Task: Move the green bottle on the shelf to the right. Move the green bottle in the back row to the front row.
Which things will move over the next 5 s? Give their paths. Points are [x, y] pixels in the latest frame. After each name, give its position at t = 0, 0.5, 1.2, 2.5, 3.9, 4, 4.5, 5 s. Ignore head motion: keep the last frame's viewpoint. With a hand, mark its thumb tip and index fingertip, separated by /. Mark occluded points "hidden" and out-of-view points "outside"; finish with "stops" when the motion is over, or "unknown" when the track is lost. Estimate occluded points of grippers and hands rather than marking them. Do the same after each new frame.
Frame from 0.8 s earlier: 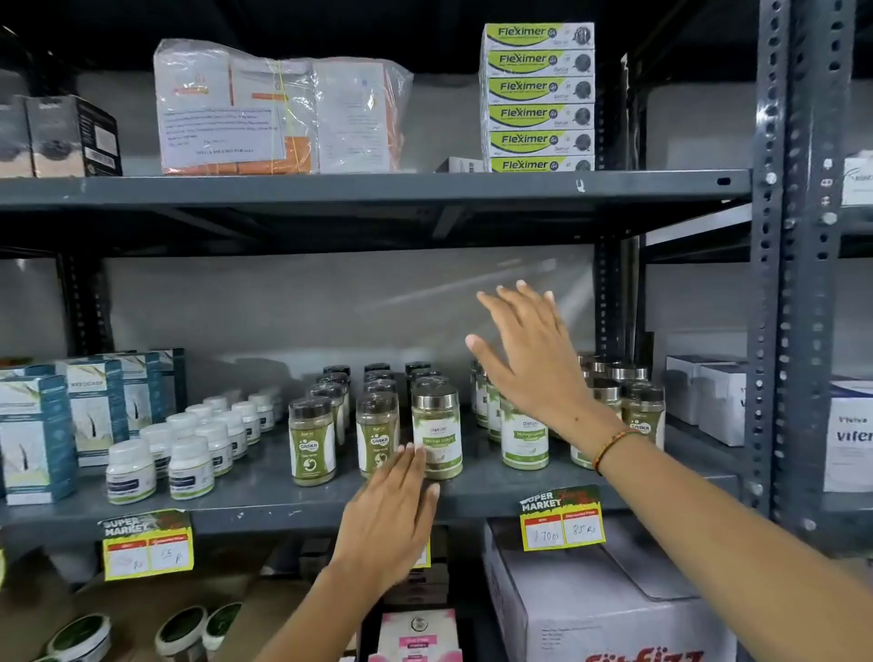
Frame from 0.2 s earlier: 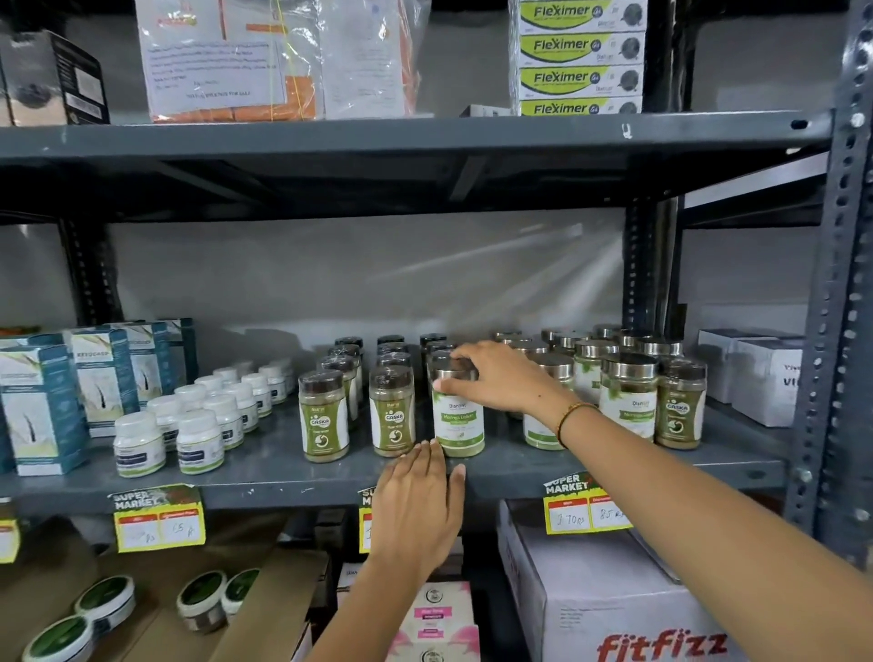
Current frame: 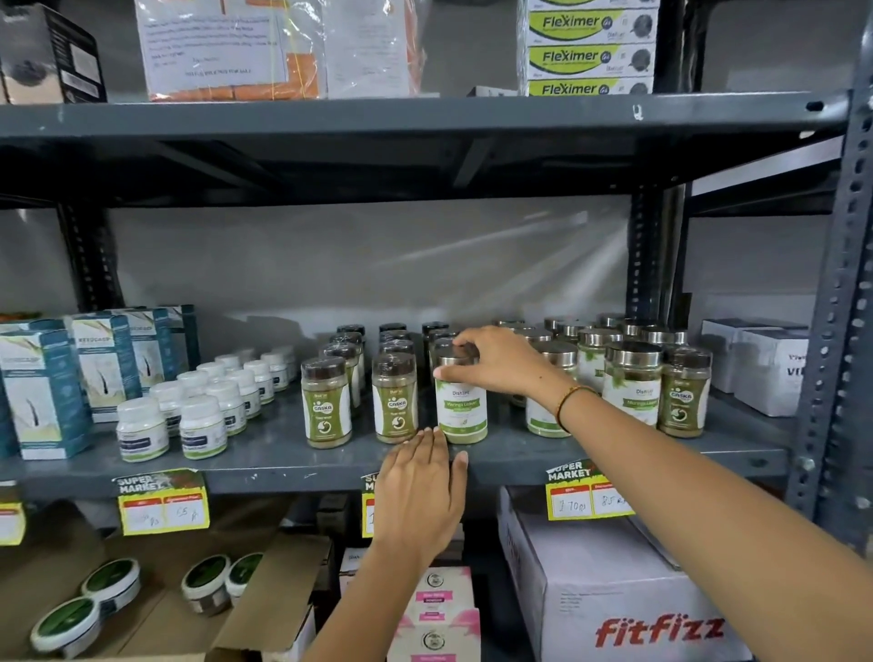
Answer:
steel-lidded jar with white and green label: [461, 396] [507, 379] [744, 400] [752, 392] stops
dark-lidded jar with olive green label: [685, 392] [685, 392] [685, 392] [686, 387] [503, 324] [487, 347] [465, 395] [464, 395]
left hand: [459, 454]/[439, 435] [453, 454]/[439, 448] [449, 458]/[436, 455] [451, 460]/[436, 457] [451, 459]/[437, 453] stops
right hand: [433, 370]/[462, 362] [485, 339]/[502, 310] [695, 360]/[728, 345] [667, 372]/[661, 334] [497, 309]/[492, 273] [476, 335]/[473, 299] [442, 376]/[453, 347] [460, 348]/[478, 316]

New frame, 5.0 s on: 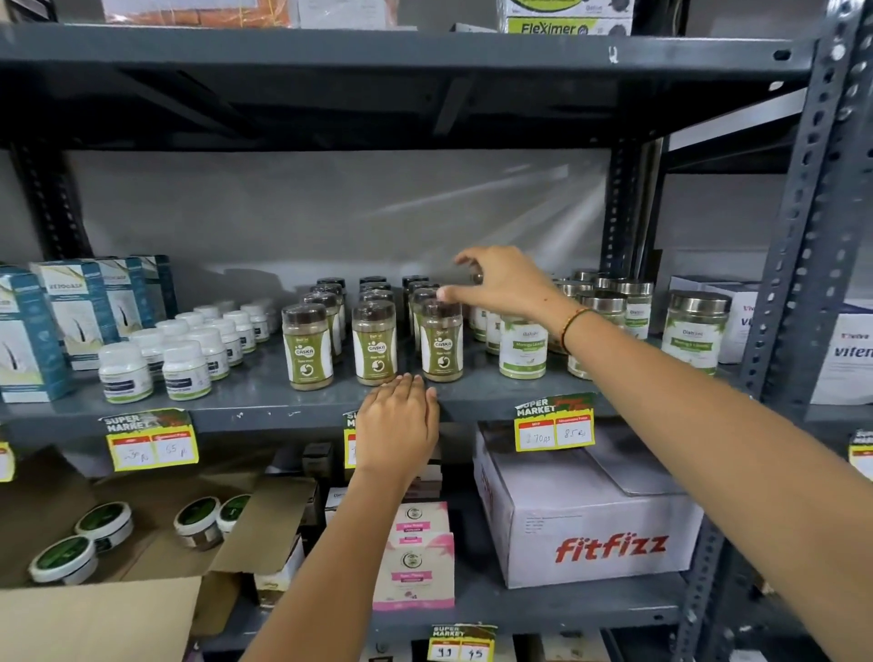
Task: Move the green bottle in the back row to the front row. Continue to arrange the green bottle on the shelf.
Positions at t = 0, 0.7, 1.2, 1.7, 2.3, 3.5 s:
steel-lidded jar with white and green label: [694, 333] [695, 339] [673, 336] stops
right hand: [436, 292]/[455, 264] [661, 303]/[694, 294] [649, 312]/[663, 293] [647, 312]/[650, 283] [573, 315]/[583, 289] [479, 294]/[498, 262]

